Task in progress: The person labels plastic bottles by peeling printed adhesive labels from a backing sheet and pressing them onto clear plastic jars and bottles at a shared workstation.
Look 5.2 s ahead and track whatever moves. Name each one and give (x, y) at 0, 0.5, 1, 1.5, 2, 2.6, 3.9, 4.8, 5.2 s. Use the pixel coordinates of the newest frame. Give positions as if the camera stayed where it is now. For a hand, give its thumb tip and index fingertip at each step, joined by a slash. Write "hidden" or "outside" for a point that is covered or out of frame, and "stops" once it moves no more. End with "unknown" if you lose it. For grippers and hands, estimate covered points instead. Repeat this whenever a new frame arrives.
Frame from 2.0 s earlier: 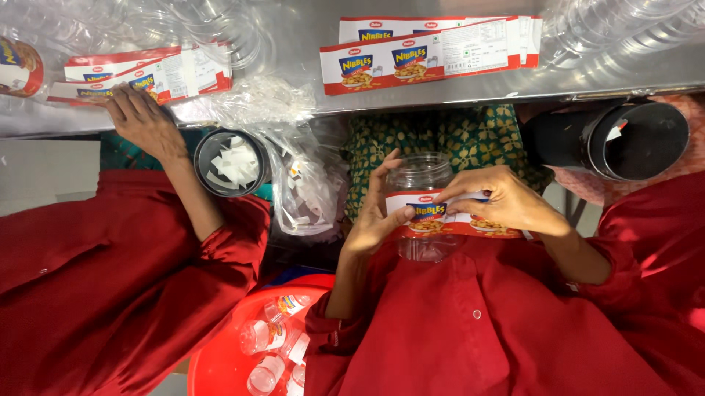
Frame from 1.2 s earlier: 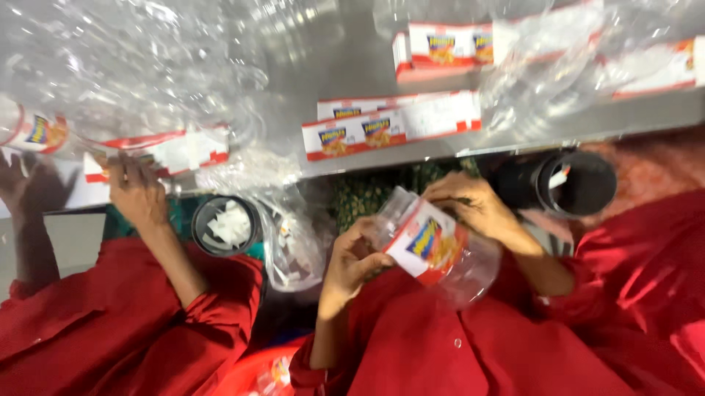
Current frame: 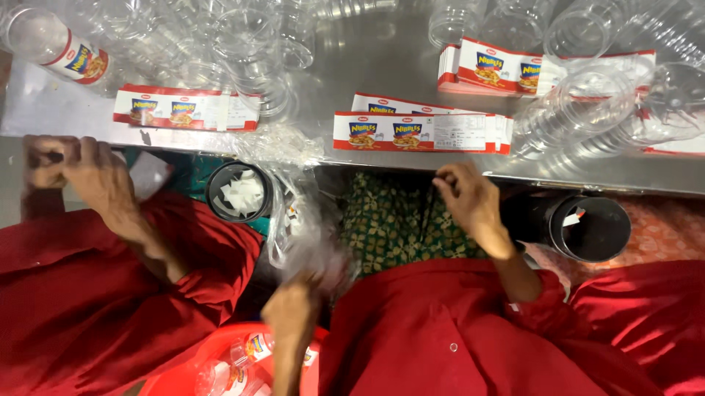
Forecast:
red and white Nibbles label: (416, 132) (416, 132) (416, 132) (416, 132) (416, 132) (401, 87) (435, 248) (399, 225) (445, 211)
left hand: (312, 277)/(309, 267) (392, 197)/(384, 167) (459, 182)/(463, 125) (460, 178)/(462, 130) (457, 172)/(455, 147) (381, 110)/(378, 108) (423, 237)/(422, 230) (390, 225)/(370, 200) (401, 245)/(388, 209)
right hand: (436, 180)/(443, 172) (470, 168)/(491, 135) (481, 164)/(514, 131) (490, 159)/(517, 130) (477, 165)/(516, 129) (451, 160)/(444, 141) (441, 236)/(434, 227) (425, 240)/(417, 214) (490, 214)/(507, 177)

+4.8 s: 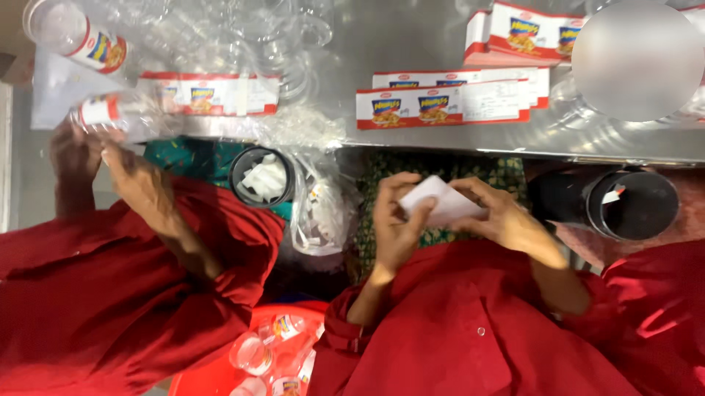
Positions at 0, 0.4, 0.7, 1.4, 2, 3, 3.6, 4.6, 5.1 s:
red and white Nibbles label: (441, 202) (489, 190) (462, 198) (465, 206) (496, 208) (652, 199) (510, 235) (463, 233) (475, 187)
clear plastic jar: (611, 77) (611, 77) (611, 77) (611, 77) (611, 77) (611, 73) (426, 227) (435, 236) (477, 199)
left hand: (428, 203)/(408, 177) (438, 224)/(427, 186) (448, 190)/(433, 168) (457, 206)/(452, 195) (319, 199)/(311, 196) (640, 95)/(641, 52) (415, 186)/(425, 171) (436, 245)/(430, 180) (430, 207)/(436, 201)
right hand: (463, 219)/(454, 192) (537, 193)/(561, 154) (482, 204)/(494, 170) (466, 200)/(461, 195) (509, 188)/(506, 199) (690, 217)/outside (521, 234)/(520, 216) (472, 226)/(475, 211) (508, 199)/(505, 178)

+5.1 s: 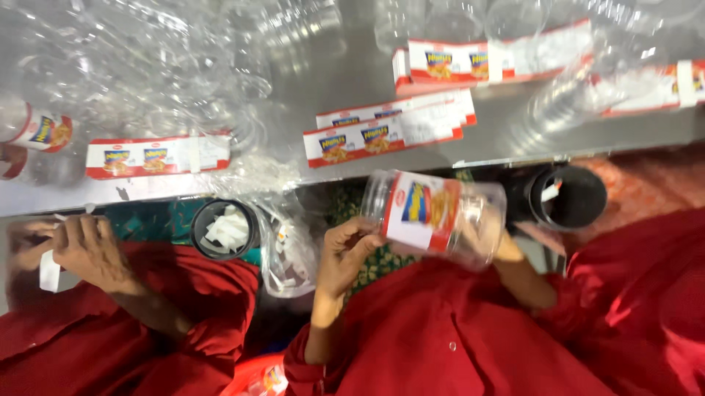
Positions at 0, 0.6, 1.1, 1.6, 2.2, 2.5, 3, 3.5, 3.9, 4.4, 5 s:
red and white Nibbles label: (422, 211) (402, 197) (298, 315) hidden hidden hidden hidden hidden hidden hidden hidden
clear plastic jar: (434, 217) (396, 200) (290, 318) hidden hidden hidden hidden hidden hidden hidden hidden
red and white Nibbles label: (381, 136) (381, 136) (381, 136) (381, 136) (381, 136) (381, 136) (381, 136) (381, 136) (424, 109) (412, 198) (426, 215)
left hand: (382, 239)/(387, 233) (378, 217)/(380, 219) (168, 266)/(177, 247) (385, 168)/(375, 134) (443, 166)/(438, 113) (437, 163)/(433, 125) (436, 169)/(435, 127) (440, 168)/(442, 122) (416, 127)/(409, 115) (387, 200)/(397, 198) (427, 225)/(418, 209)
right hand: (455, 216)/(448, 197) (417, 207)/(427, 203) (438, 148)/(444, 143) (457, 128)/(465, 105) (474, 123)/(476, 99) (475, 124)/(478, 101) (473, 126)/(476, 102) (475, 126)/(477, 104) (456, 139)/(458, 121) (446, 196)/(437, 186) (439, 226)/(433, 217)

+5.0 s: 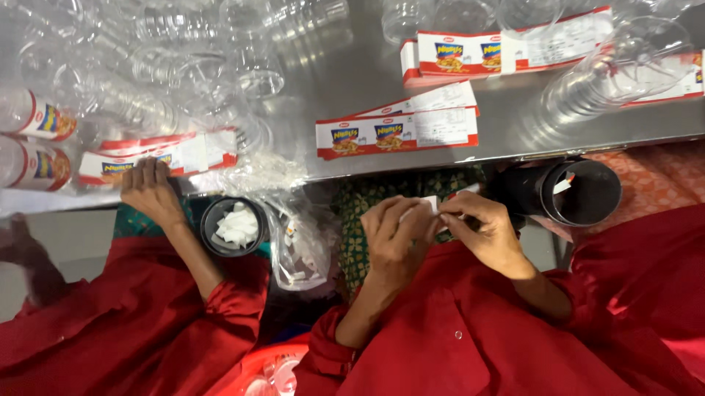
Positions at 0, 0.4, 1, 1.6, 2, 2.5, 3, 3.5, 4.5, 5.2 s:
red and white Nibbles label: (432, 209) (430, 239) (408, 215) (460, 201) (414, 205) (425, 214) (410, 228) (408, 233) (411, 226) (437, 238)
left hand: (433, 219)/(424, 204) (417, 230)/(413, 226) (345, 239)/(322, 222) (399, 235)/(392, 217) (394, 199)/(382, 188) (415, 216)/(409, 208) (399, 218)/(397, 212) (395, 221)/(393, 219) (374, 221)/(373, 220) (405, 230)/(411, 236)
right hand: (446, 219)/(440, 211) (436, 229)/(429, 222) (411, 212)/(406, 204) (504, 185)/(520, 158) (439, 206)/(438, 196) (423, 216)/(415, 205) (419, 214)/(411, 211) (413, 218)/(404, 214) (430, 214)/(420, 210) (430, 231)/(421, 200)

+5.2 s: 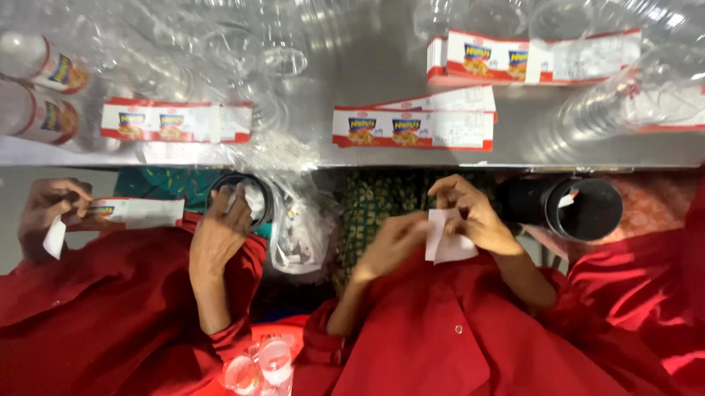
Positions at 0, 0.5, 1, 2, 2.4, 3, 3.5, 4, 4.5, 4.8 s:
red and white Nibbles label: (449, 235) (588, 222) (507, 136) (526, 61) (540, 64) (556, 160) (489, 225) (457, 236) (457, 237) (443, 230)
clear plastic jar: hidden hidden hidden hidden outside (391, 228) (427, 223) (440, 226) stops
red and white Nibbles label: hidden (306, 119) (368, 76) stops
left hand: (416, 224)/(420, 231) (385, 58)/(377, 66) (484, 145)/(478, 151) outside outside (398, 206)/(370, 170) (422, 194)/(418, 174) (421, 206)/(433, 176) (436, 241)/(434, 182) (427, 234)/(430, 183)
right hand: (440, 228)/(435, 197) (671, 175)/(650, 155) outside (563, 91)/(557, 81) (577, 86)/(586, 72) (600, 173)/(600, 161) (497, 227)/(496, 210) (462, 236)/(455, 220) (465, 232)/(468, 217) (476, 216)/(480, 201)

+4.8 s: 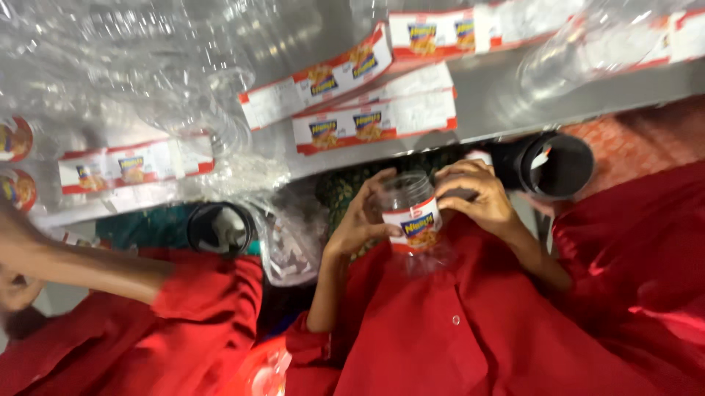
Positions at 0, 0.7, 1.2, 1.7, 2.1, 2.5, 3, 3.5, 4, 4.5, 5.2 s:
red and white Nibbles label: (415, 225) (410, 137) (378, 175) (269, 394) hidden hidden hidden hidden hidden hidden hidden
clear plastic jar: (415, 222) (404, 137) (368, 174) (263, 394) hidden hidden hidden hidden hidden hidden hidden
red and white Nibbles label: (317, 80) (317, 80) (317, 80) (312, 107) (393, 190) (416, 168) (422, 190) (426, 204) (429, 204) (429, 192) (407, 209)
left hand: (399, 233)/(393, 182) (375, 163)/(380, 165) (357, 191)/(358, 191) (270, 387)/(268, 383) (377, 219)/(330, 175) (407, 170)/(381, 145) (415, 187)/(408, 173) (405, 193)/(405, 191) (406, 196)/(403, 191) (300, 222)/(306, 219) (374, 202)/(340, 172)
right hand: (445, 204)/(445, 189) (432, 178)/(430, 166) (386, 110)/(386, 98) (361, 87)/(356, 90) (378, 186)/(361, 157) (438, 164)/(438, 156) (424, 184)/(419, 174) (423, 191)/(414, 187) (427, 192)/(413, 186) (448, 177)/(442, 173) (454, 202)/(441, 151)

